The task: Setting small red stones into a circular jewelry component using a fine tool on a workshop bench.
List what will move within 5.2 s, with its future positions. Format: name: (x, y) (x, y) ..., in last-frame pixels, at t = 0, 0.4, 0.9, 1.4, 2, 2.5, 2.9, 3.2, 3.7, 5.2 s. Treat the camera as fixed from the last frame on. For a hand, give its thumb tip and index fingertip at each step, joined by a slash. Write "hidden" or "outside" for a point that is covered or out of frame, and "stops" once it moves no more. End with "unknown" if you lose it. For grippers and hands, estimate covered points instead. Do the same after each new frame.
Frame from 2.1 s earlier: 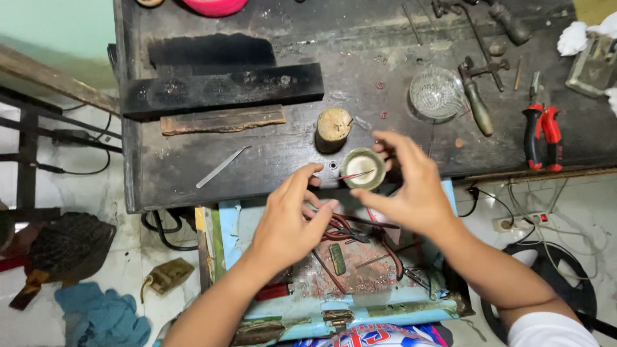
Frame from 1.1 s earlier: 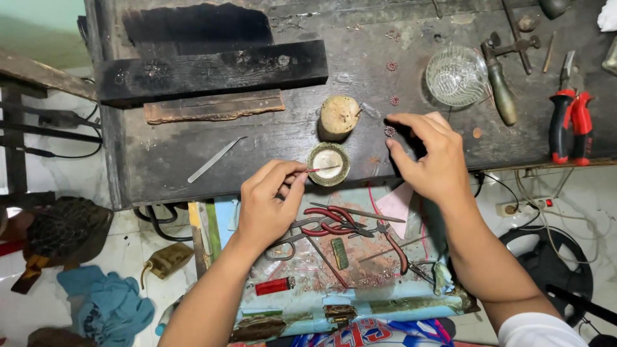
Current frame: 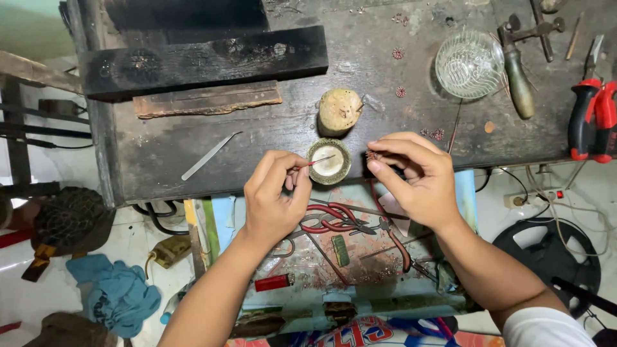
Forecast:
fine red-handled needle tool: (316, 161) (317, 158) (320, 161) (320, 162) (323, 171) (323, 170) (321, 175) stops
circular copper jewelry component: (372, 156) (367, 158) (362, 160) (358, 165) (356, 170) (354, 173) stops
left hand: (300, 167)/(305, 166) (299, 165)/(305, 165) (305, 166)/(309, 166) (305, 167)/(310, 166) (307, 172)/(313, 172) (304, 172)/(307, 171) (305, 175)/(306, 175) (308, 177)/(311, 176) stops
right hand: (373, 161)/(373, 145) (368, 166)/(369, 150) (365, 168)/(364, 152) (362, 170)/(361, 155) (359, 174)/(358, 160) (360, 173)/(359, 165) (358, 176)/(363, 174) (359, 174)/(363, 173) (361, 176)/(361, 166) (359, 177)/(361, 169)

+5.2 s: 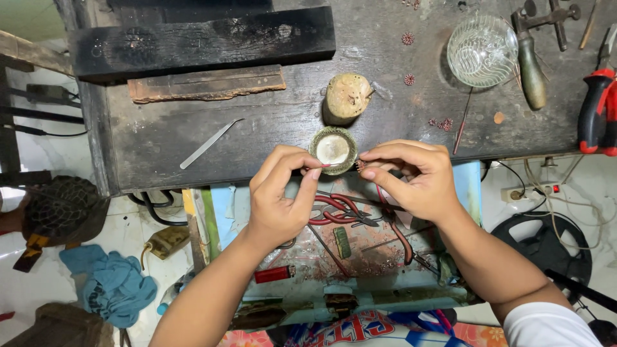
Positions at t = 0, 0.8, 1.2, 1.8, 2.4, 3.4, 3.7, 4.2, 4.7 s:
fine red-handled needle tool: (330, 166) (330, 168) (297, 154) (313, 152) stops
circular copper jewelry component: (361, 165) (360, 163) (364, 159) (386, 144) (387, 146) (381, 151) (379, 166) stops
left hand: (314, 165)/(320, 165) (317, 165)/(323, 165) (289, 156)/(292, 156) (350, 227)/(346, 220) (122, 245)/(125, 246) outside (224, 193)/(210, 168) (301, 165)/(298, 153) (297, 159)/(301, 157)
right hand: (365, 168)/(367, 159) (362, 167)/(366, 158) (362, 162)/(368, 156) (385, 148)/(391, 138) (387, 152)/(394, 140) (378, 161)/(388, 147) (377, 171)/(387, 157) (381, 177)/(391, 162) (377, 176)/(387, 162)

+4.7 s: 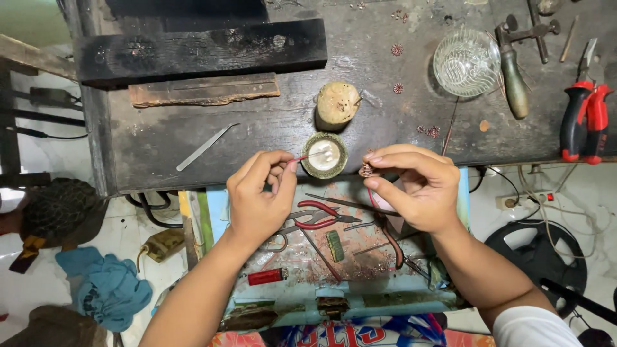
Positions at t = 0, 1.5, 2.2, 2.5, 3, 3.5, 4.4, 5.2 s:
fine red-handled needle tool: (308, 156) (319, 163) (330, 173) (331, 173) (331, 173) (316, 157) (318, 159) (327, 173)
circular copper jewelry component: (366, 171) (361, 160) (358, 164) (356, 164) (356, 164) (358, 161) (358, 158) (355, 168)
left hand: (289, 162)/(293, 159) (301, 162)/(303, 168) (313, 173)/(312, 176) (313, 174)/(312, 176) (312, 174)/(312, 177) (297, 160)/(300, 164) (302, 161)/(303, 168) (307, 174)/(308, 178)
right hand: (365, 177)/(374, 164) (360, 165)/(367, 155) (356, 167)/(361, 159) (356, 167)/(362, 160) (355, 167)/(361, 161) (357, 165)/(363, 156) (362, 163)/(363, 151) (356, 168)/(357, 161)

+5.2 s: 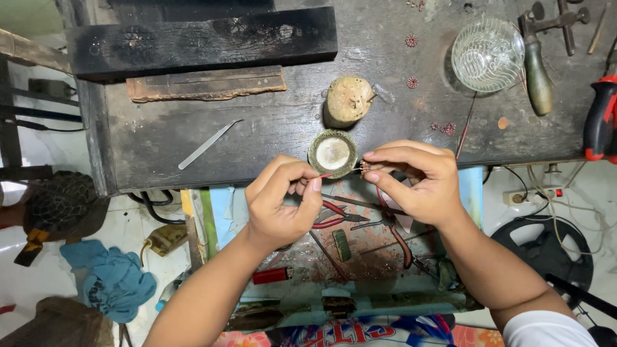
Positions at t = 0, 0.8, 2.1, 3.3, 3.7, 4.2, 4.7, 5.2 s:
fine red-handled needle tool: (335, 173) (334, 172) (337, 173) (326, 170) (324, 155) (325, 157) (327, 160) (330, 167)
circular copper jewelry component: (365, 168) (364, 169) (365, 166) (365, 167) (371, 156) (373, 154) (370, 155) (367, 161)
left hand: (315, 175)/(317, 179) (319, 174)/(320, 177) (320, 174)/(321, 177) (309, 169)/(312, 173) (305, 159)/(308, 163) (309, 160)/(311, 166) (310, 162)/(312, 168) (313, 167)/(315, 170)
right hand: (367, 168)/(368, 161) (368, 171)/(369, 164) (367, 168)/(368, 159) (366, 169)/(369, 161) (371, 161)/(376, 152) (373, 160)/(379, 149) (371, 160)/(376, 152) (369, 165)/(373, 157)

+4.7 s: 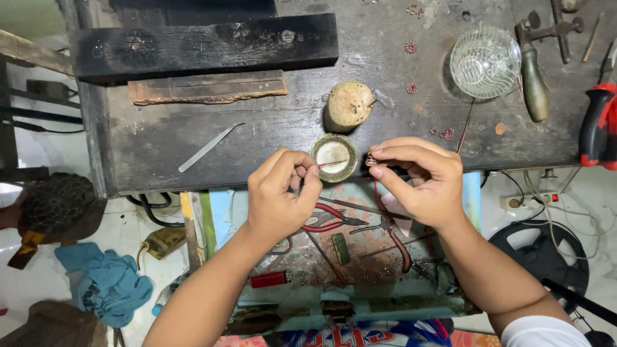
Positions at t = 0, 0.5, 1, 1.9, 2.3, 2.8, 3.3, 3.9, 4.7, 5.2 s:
fine red-handled needle tool: (327, 164) (330, 171) (336, 175) (336, 174) (337, 174) (337, 175) (325, 160) (326, 163) (334, 175) (336, 175)
circular copper jewelry component: (370, 160) (366, 166) (364, 173) (364, 173) (363, 171) (364, 170) (368, 163) (372, 160) (365, 169) (364, 173)
left hand: (310, 166)/(312, 172) (313, 171)/(316, 174) (319, 175)/(319, 177) (320, 175)/(320, 176) (320, 175)/(321, 177) (320, 176)/(322, 178) (307, 164)/(310, 169) (308, 166)/(311, 171) (315, 176)/(316, 179) (319, 177)/(320, 179)
right hand: (370, 165)/(376, 157) (368, 170)/(372, 161) (367, 176)/(370, 168) (365, 176)/(368, 169) (364, 175)/(367, 167) (365, 173)/(368, 167) (367, 168)/(372, 162) (373, 164)/(377, 155) (367, 172)/(371, 163) (365, 176)/(368, 169)

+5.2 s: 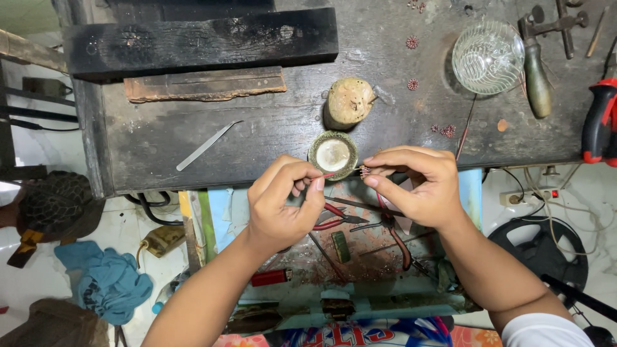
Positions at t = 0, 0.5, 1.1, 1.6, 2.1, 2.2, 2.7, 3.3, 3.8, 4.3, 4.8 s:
fine red-handled needle tool: (336, 173) (337, 173) (337, 172) (337, 173) (325, 159) (324, 157) (326, 160) (324, 158) (326, 165) (334, 173) (336, 173)
circular copper jewelry component: (364, 171) (364, 171) (364, 168) (363, 166) (369, 158) (371, 156) (371, 155) (368, 159) (366, 163) (363, 170) (363, 170)
left hand: (319, 175)/(319, 177) (319, 175)/(319, 177) (319, 175)/(319, 177) (319, 175)/(319, 177) (307, 162)/(310, 166) (306, 161)/(309, 165) (309, 163)/(311, 169) (305, 160)/(307, 168) (310, 166)/(312, 172) (317, 174)/(318, 178) (320, 174)/(320, 176)
right hand: (365, 174)/(369, 167) (365, 173)/(368, 167) (365, 172)/(367, 165) (365, 171)/(368, 165) (369, 163)/(373, 157) (371, 162)/(377, 155) (373, 160)/(377, 152) (369, 162)/(374, 156) (367, 166)/(371, 160) (364, 171)/(366, 165) (365, 172)/(367, 167)

